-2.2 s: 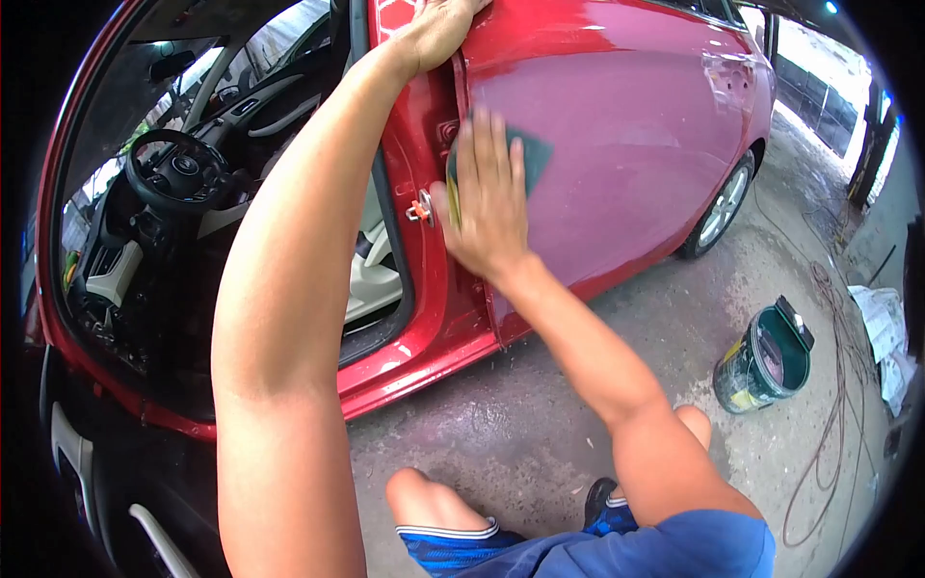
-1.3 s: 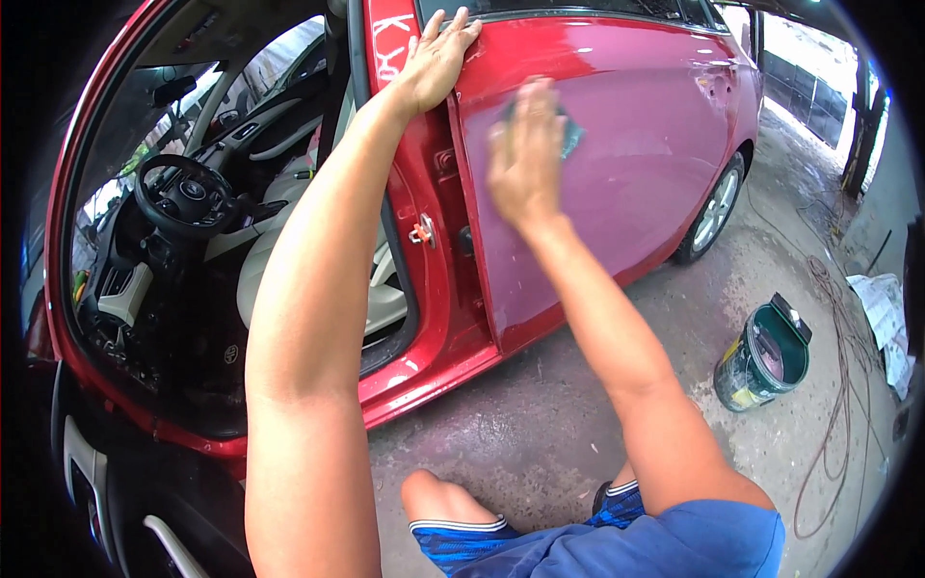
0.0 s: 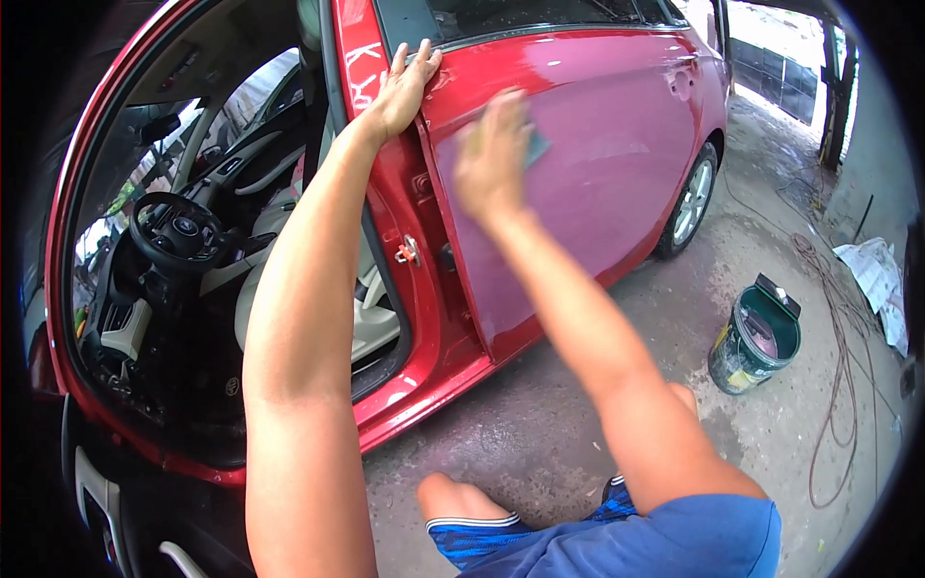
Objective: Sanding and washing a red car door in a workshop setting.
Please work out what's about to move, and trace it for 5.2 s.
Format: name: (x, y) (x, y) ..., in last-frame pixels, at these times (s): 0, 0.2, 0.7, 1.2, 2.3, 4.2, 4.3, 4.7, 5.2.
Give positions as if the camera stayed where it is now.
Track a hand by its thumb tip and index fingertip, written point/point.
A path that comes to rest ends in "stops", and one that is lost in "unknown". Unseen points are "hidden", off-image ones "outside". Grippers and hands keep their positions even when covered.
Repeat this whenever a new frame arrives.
folded green and yellow sandpaper: (509, 144) (503, 147) (500, 158) (452, 168) (558, 136) (470, 180) (469, 179) (483, 238) (470, 193)
right hand: (464, 129)/(505, 94) (455, 131)/(503, 97) (452, 145)/(492, 107) (401, 182)/(431, 131) (519, 111)/(552, 87) (430, 254)/(459, 198) (425, 242)/(455, 185) (437, 245)/(460, 193) (425, 217)/(457, 161)

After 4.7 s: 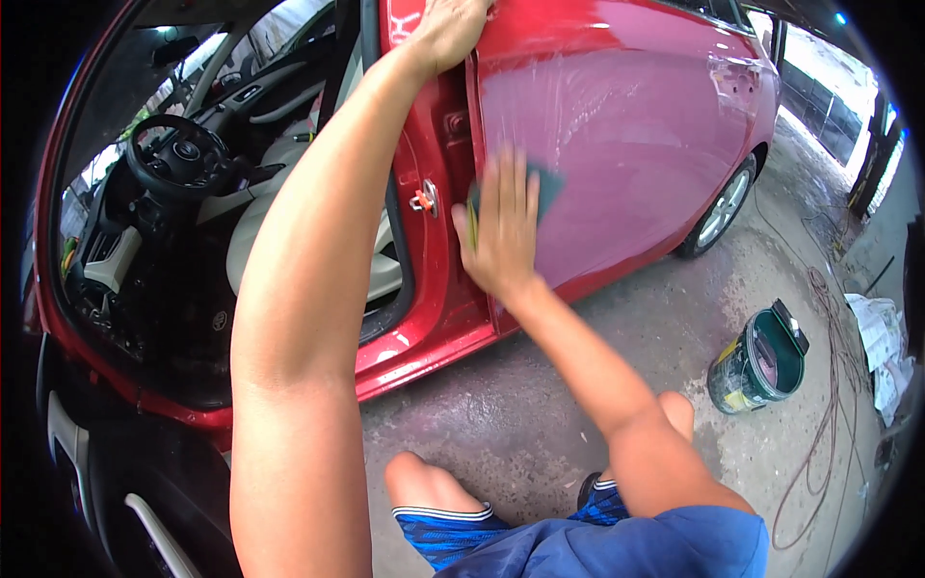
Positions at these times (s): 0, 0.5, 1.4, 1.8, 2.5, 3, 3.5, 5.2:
folded green and yellow sandpaper: (513, 198) (508, 145) (520, 230) (576, 231) (631, 233) (638, 233) (651, 236) (533, 213)
left hand: outside outside outside outside outside (524, 2)/outside outside (505, 13)/outside
right hand: (459, 198)/(495, 143) (451, 164)/(499, 106) (460, 224)/(520, 185) (544, 242)/(580, 240) (635, 209)/(651, 219) (639, 212)/(655, 220) (632, 217)/(651, 223) (474, 211)/(533, 179)

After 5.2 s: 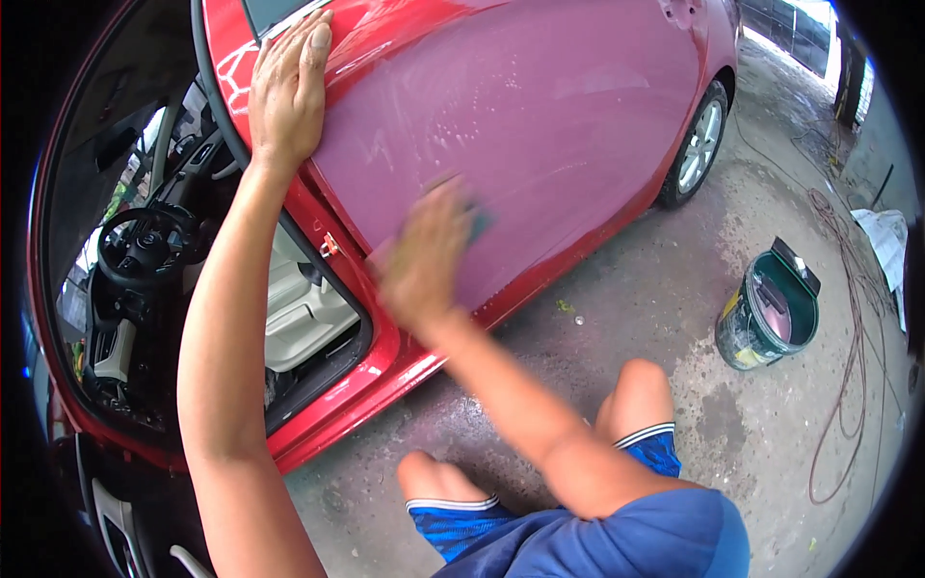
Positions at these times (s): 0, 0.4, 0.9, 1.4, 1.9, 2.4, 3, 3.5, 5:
folded green and yellow sandpaper: (445, 223) (581, 158) (564, 149) (500, 133) (401, 172) (387, 148) (513, 50) (585, 24) (411, 228)
left hand: (316, 37)/(328, 10) (321, 36)/(334, 8) (316, 30)/(331, 7) (315, 34)/(327, 12) (295, 39)/(311, 17) (303, 31)/(322, 8) (296, 20)/(319, 3) (311, 11)/outside (301, 38)/(317, 18)
right hand: (382, 238)/(435, 186) (568, 127)/(603, 128) (520, 131)/(571, 109) (438, 130)/(494, 85) (341, 198)/(372, 130) (318, 190)/(353, 111) (450, 50)/(508, 5) outside (376, 221)/(416, 160)

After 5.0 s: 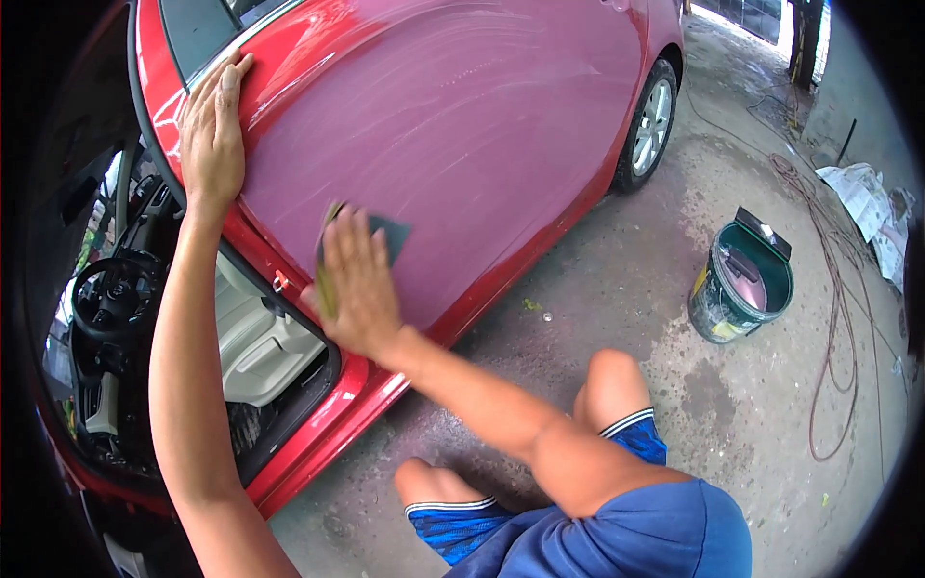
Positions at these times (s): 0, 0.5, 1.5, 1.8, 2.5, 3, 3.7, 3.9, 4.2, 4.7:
folded green and yellow sandpaper: (358, 251) (376, 181) (308, 187) (572, 64) (398, 327) (420, 340) (525, 208) (565, 160) (451, 218) (480, 159)
left hand: (227, 77)/(244, 53) (230, 71)/(251, 40) (249, 77)/(261, 35) (277, 36)/(272, 0) (234, 60)/(239, 38) (218, 63)/(236, 40) (210, 63)/(220, 44) (232, 55)/(230, 38) (222, 78)/(222, 62) (213, 107)/(206, 82)
right hand: (324, 249)/(355, 182) (317, 214)/(353, 139) (259, 244)/(270, 160) (515, 34)/(558, 25) (361, 319)/(403, 277) (369, 344)/(422, 311) (506, 189)/(547, 182) (553, 132)/(583, 140) (397, 225)/(455, 188) (434, 167)/(467, 131)

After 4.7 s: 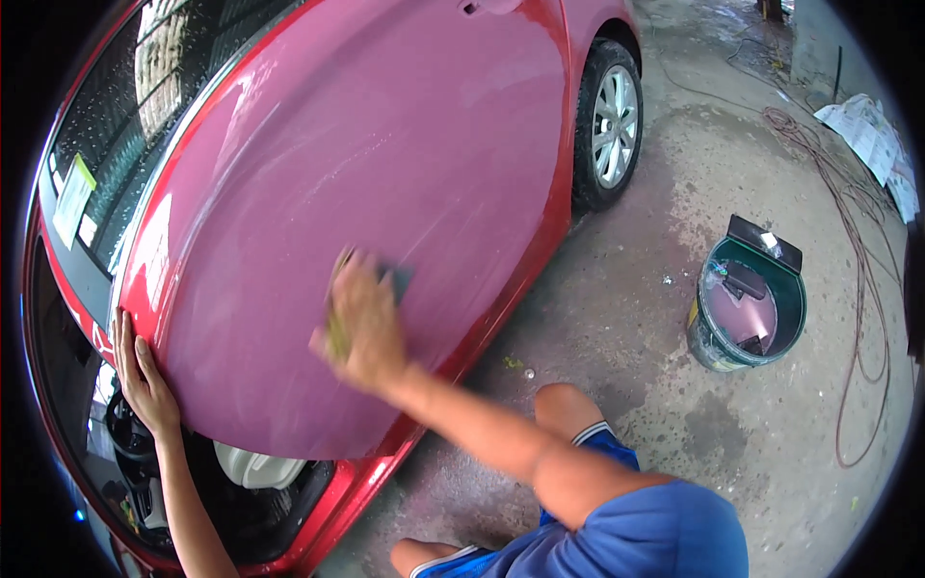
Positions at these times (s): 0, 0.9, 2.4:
folded green and yellow sandpaper: (366, 292) (441, 325) (476, 329)
right hand: (318, 324)/(346, 263) (403, 321)/(453, 290) (448, 336)/(482, 307)

